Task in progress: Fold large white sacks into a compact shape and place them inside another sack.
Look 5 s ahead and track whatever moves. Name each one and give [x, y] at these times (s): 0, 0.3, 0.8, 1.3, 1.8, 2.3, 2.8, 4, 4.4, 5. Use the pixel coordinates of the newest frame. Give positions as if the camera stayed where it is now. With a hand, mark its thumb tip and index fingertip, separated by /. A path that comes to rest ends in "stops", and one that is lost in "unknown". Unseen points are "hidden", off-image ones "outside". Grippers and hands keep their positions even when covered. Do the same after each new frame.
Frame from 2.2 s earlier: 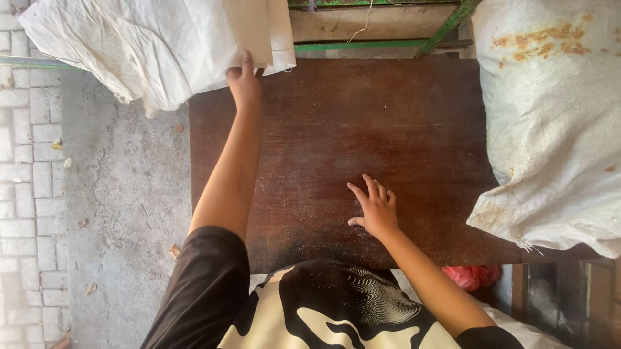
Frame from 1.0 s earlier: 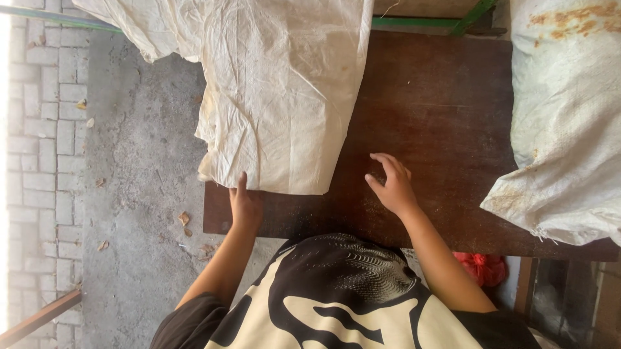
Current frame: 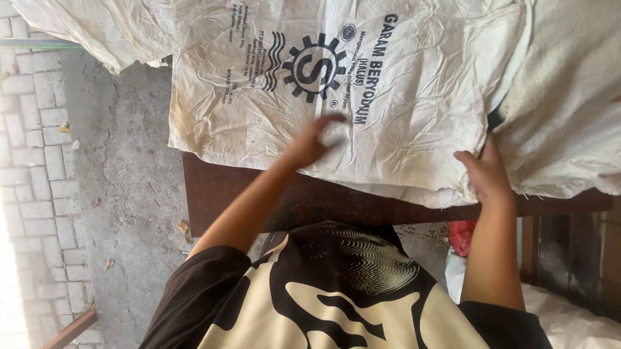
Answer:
white printed salt sack: [335, 87] [342, 85] [324, 106] [317, 109] [331, 112] [329, 106] [332, 101] [346, 88] [341, 86] [339, 87]
white salt sack with crumpled corner: [412, 197] [233, 119] stops
left hand: [345, 143]/[348, 122] [200, 118]/[162, 105] [199, 181]/[178, 169] [187, 178]/[178, 171] [202, 171]/[194, 164] [212, 184]/[189, 165] [246, 179]/[241, 172] [293, 201]/[288, 172] stops
right hand: [454, 153]/[471, 126] [449, 160]/[466, 141] [450, 151]/[463, 132] [452, 157]/[464, 148] [424, 160]/[454, 131] [284, 168]/[264, 140] [284, 171]/[265, 143] [253, 31]/[255, 33] [252, 42]/[262, 40] [256, 67]/[253, 47]

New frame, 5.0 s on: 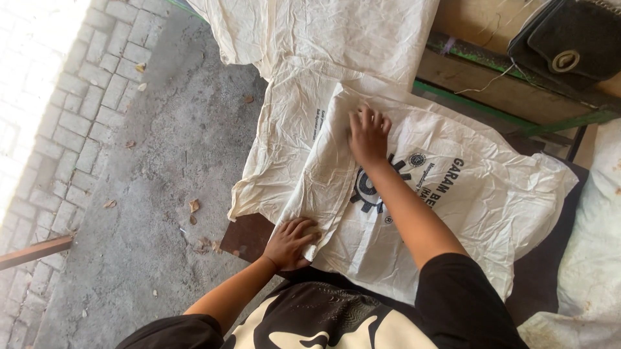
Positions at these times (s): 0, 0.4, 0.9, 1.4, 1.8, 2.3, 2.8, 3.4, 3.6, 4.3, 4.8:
white printed salt sack: [412, 189] [417, 192] [413, 200] [421, 218] [427, 221] [436, 231] [441, 230] [439, 228] [437, 225] [441, 234] [440, 229]
left hand: [309, 264]/[319, 234] [314, 267]/[317, 235] [311, 250]/[317, 237] [299, 242]/[290, 218] [318, 267]/[323, 236] [346, 297]/[361, 271] [340, 296]/[357, 273] [341, 297]/[357, 273] [337, 296]/[355, 273] [373, 275]/[384, 262] [374, 265]/[386, 239]
right hand: [345, 126]/[354, 110] [303, 178]/[304, 140] [323, 207]/[324, 188] [316, 259]/[328, 230] [322, 258]/[331, 234] [373, 247]/[379, 241] [386, 226]/[397, 220] [400, 187]/[399, 171] [371, 202]/[374, 168] [377, 199]/[374, 164] [379, 196]/[381, 166]

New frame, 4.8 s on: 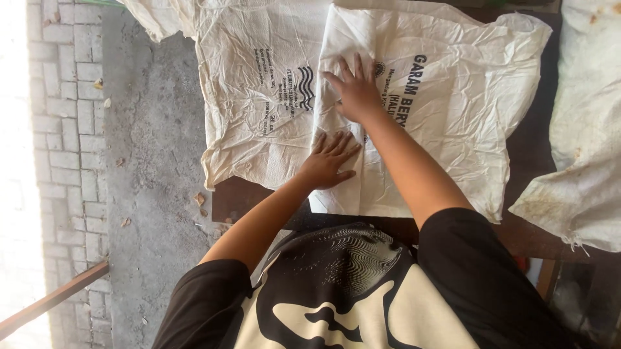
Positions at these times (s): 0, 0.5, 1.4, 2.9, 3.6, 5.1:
white printed salt sack: [408, 111] [405, 115] [395, 111] [379, 110] [373, 109] [377, 114]
left hand: [356, 174]/[360, 145] [347, 165]/[354, 151] [372, 146]/[364, 117] [349, 207]/[356, 155] [352, 207]/[359, 156] [333, 136]/[323, 122]
right hand: [338, 106]/[326, 73] [357, 162]/[356, 141] [377, 119]/[361, 116] [340, 125]/[334, 78] [350, 107]/[347, 46] [373, 178]/[371, 152]

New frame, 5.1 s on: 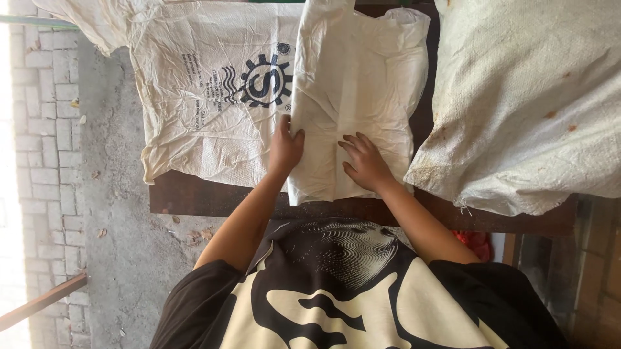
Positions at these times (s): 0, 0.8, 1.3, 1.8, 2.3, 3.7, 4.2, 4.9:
white printed salt sack: [340, 107] [353, 100] [352, 102] [350, 107] [345, 109] [351, 116] [352, 116] [346, 112]
left hand: [301, 131]/[292, 119] [362, 147]/[354, 120] [336, 173]/[346, 151] [342, 193]/[340, 151] stops
right hand: [344, 168]/[339, 144] [365, 129]/[360, 131] [348, 173]/[353, 146] [340, 196]/[354, 147] [333, 145]/[353, 106] [340, 102]/[358, 47] [345, 90]/[365, 29] [353, 187]/[355, 155]

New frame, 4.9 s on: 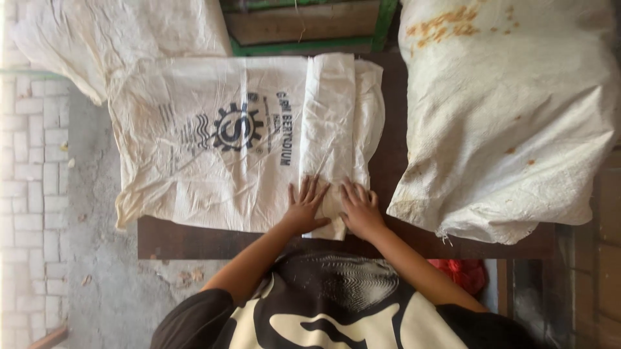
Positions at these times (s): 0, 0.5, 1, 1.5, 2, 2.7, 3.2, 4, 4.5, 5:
white printed salt sack: [330, 145] [330, 149] [307, 137] [279, 141] [291, 137] [318, 131] [318, 134] [320, 137] stops
left hand: [331, 222]/[329, 183] [315, 189]/[297, 167] [290, 177]/[275, 154] [263, 180]/[242, 157] [271, 174]/[261, 150] [327, 174]/[320, 152] [327, 204]/[314, 165] [322, 217]/[318, 170] stops
right hand: [341, 215]/[341, 185] [342, 218]/[342, 187] [329, 212]/[327, 188] [316, 206]/[307, 182] [315, 212]/[304, 182] [331, 153]/[323, 154] [325, 161]/[340, 164] [327, 190]/[328, 160] [315, 162]/[297, 138] [305, 150]/[301, 115]

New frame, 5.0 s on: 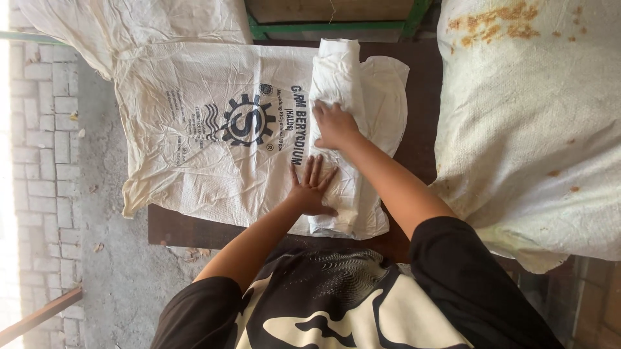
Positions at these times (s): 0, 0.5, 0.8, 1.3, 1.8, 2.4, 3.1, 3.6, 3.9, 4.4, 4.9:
white printed salt sack: [336, 138] [337, 140] [338, 142] [335, 139] [336, 142] [331, 136] [331, 142] [345, 132] [349, 131] [348, 122] [338, 133]
left hand: [336, 216]/[335, 167] [336, 216]/[335, 167] [337, 216]/[336, 166] [337, 214]/[334, 166] [334, 216]/[333, 168] [331, 218]/[328, 169] [316, 148]/[307, 140] [322, 142]/[301, 120] [329, 146]/[316, 120] [334, 160]/[306, 110] [333, 166]/[318, 123]
right hand: [319, 146]/[317, 108] [318, 134]/[315, 97] [320, 135]/[311, 83] [311, 136]/[314, 100] [321, 144]/[319, 120] [338, 219]/[345, 183] [341, 222]/[345, 185] [333, 176]/[348, 123] [327, 170]/[338, 118] [335, 156]/[342, 117] [334, 162]/[341, 136]

